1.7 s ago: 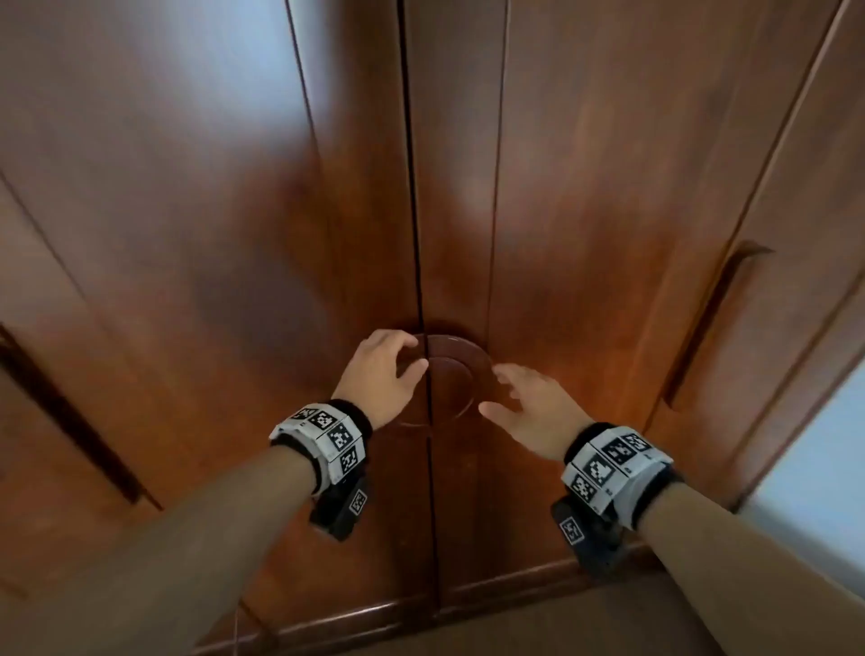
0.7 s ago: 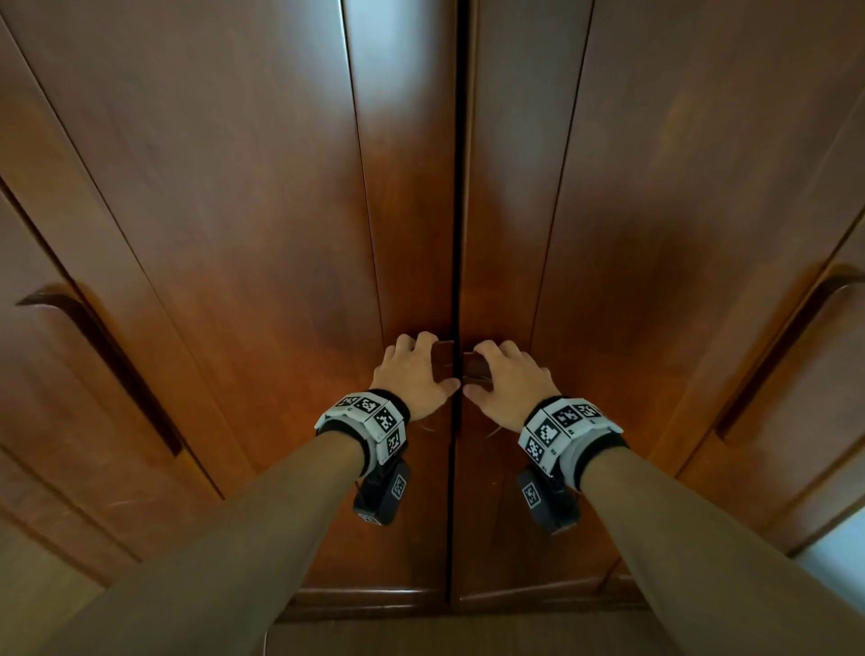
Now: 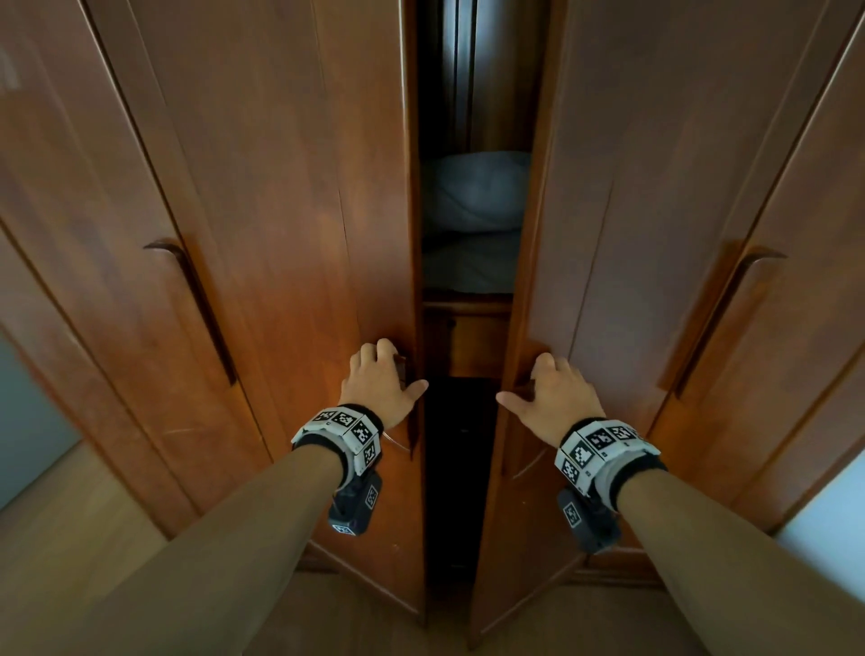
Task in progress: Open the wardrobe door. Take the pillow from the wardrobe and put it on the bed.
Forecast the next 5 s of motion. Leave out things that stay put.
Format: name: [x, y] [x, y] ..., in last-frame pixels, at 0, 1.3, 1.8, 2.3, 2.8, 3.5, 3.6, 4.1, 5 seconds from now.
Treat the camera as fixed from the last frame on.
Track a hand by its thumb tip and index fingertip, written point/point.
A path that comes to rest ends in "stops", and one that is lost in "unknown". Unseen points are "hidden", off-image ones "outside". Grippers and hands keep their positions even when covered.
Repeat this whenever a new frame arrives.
left wooden wardrobe door: [318, 298] [111, 365] [35, 354] [96, 312] [96, 312] hidden hidden hidden hidden
right wooden wardrobe door: [608, 298] hidden hidden [780, 308] stops
plump grey pillow: [476, 192] [476, 192] [476, 192] [476, 192] [476, 192] [476, 192] [476, 192] [455, 202] [454, 201]
left hand: [425, 381]/[396, 356] [94, 522]/outside [153, 519]/[130, 500] [386, 442]/[372, 424] [387, 352]/[375, 339] [411, 219]/[390, 199] [412, 213]/[389, 189] [421, 212]/[401, 176] [414, 210]/[408, 211]
right hand: [499, 392]/[531, 377] [396, 494]/[427, 470] [456, 507]/[478, 505] [567, 507]/[585, 489] [535, 399]/[556, 407] [492, 218]/[514, 197] [492, 204]/[517, 173] [481, 192]/[513, 161] [499, 200]/[500, 190]

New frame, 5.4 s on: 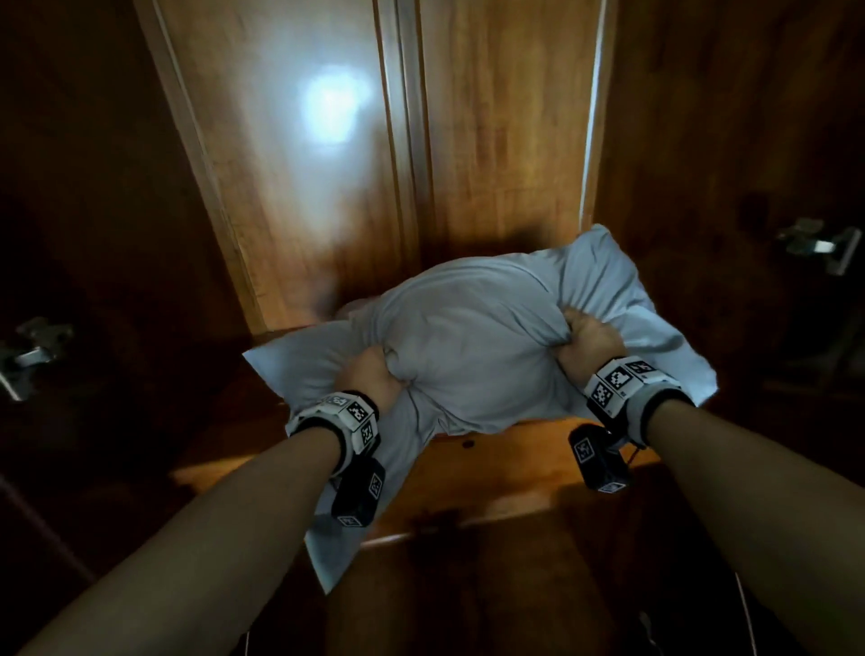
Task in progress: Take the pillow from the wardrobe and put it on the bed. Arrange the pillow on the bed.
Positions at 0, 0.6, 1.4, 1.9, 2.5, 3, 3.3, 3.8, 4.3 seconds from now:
plump grey pillow: [473, 345] outside hidden hidden hidden hidden hidden hidden hidden
left hand: [413, 368]/[402, 369] outside unknown
right hand: [557, 343]/[550, 311] outside unknown

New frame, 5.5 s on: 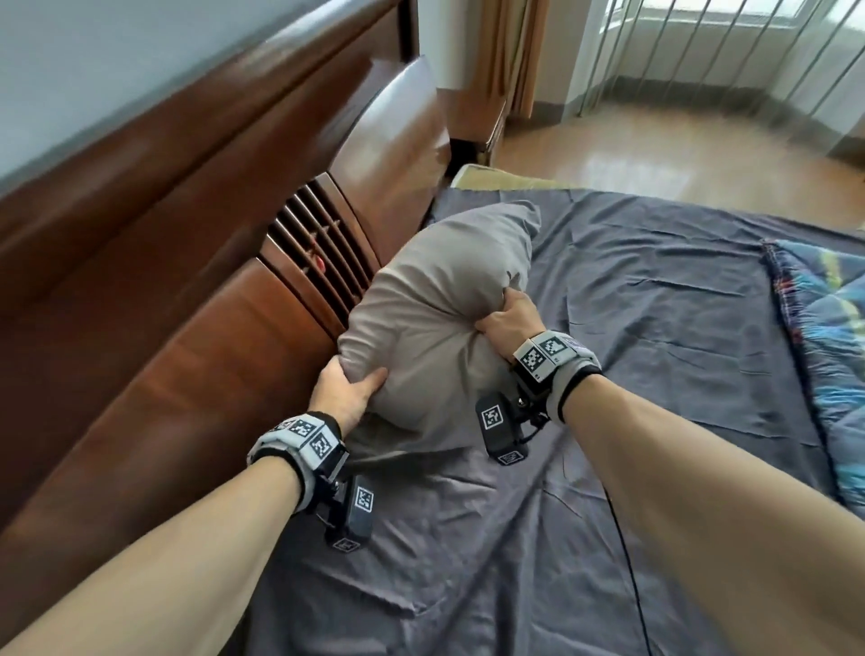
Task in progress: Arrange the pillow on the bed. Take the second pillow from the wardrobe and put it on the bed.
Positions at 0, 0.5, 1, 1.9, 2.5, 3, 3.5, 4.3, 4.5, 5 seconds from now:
plump grey pillow: [439, 318] [453, 274] [445, 289] [448, 278] [453, 285] stops
left hand: [392, 371]/[369, 371] [392, 416]/[371, 400] [394, 461]/[376, 402] [394, 460]/[372, 400] [394, 461]/[374, 395] [359, 524]/[349, 515] outside unknown
right hand: [481, 326]/[478, 314] [457, 343]/[496, 326] [439, 452]/[457, 417] [453, 321]/[457, 315] [433, 388]/[444, 364] [399, 481]/[399, 482] outside unknown

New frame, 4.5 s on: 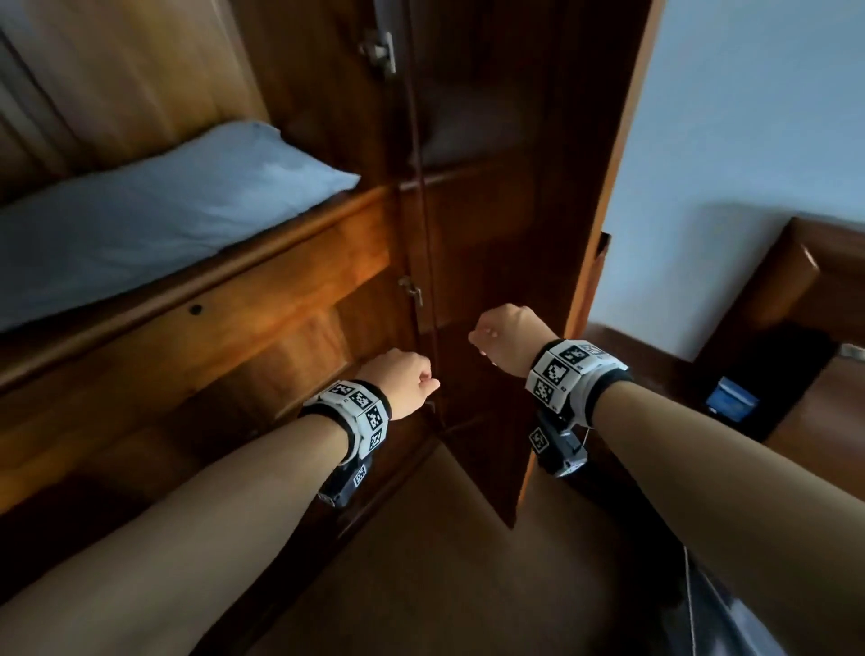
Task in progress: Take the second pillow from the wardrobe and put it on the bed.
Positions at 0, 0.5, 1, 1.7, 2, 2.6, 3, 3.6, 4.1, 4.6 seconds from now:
flatter grey pillow: [155, 223] [155, 223] [155, 223] [176, 198] [171, 194] [304, 410] [454, 609] outside outside outside
left hand: [439, 383]/[429, 386] [154, 268]/[137, 268] [118, 238]/[62, 203] [115, 237]/[105, 239] [104, 232]/[98, 236] [235, 435]/[228, 438] [374, 618]/[359, 593] outside/[783, 626] outside outside
right hand: [478, 332]/[484, 350] [269, 225]/[281, 223] [216, 194]/[228, 149] [229, 206]/[252, 194] [240, 203]/[255, 194] [376, 394]/[387, 381] [524, 584]/[545, 577] outside outside outside

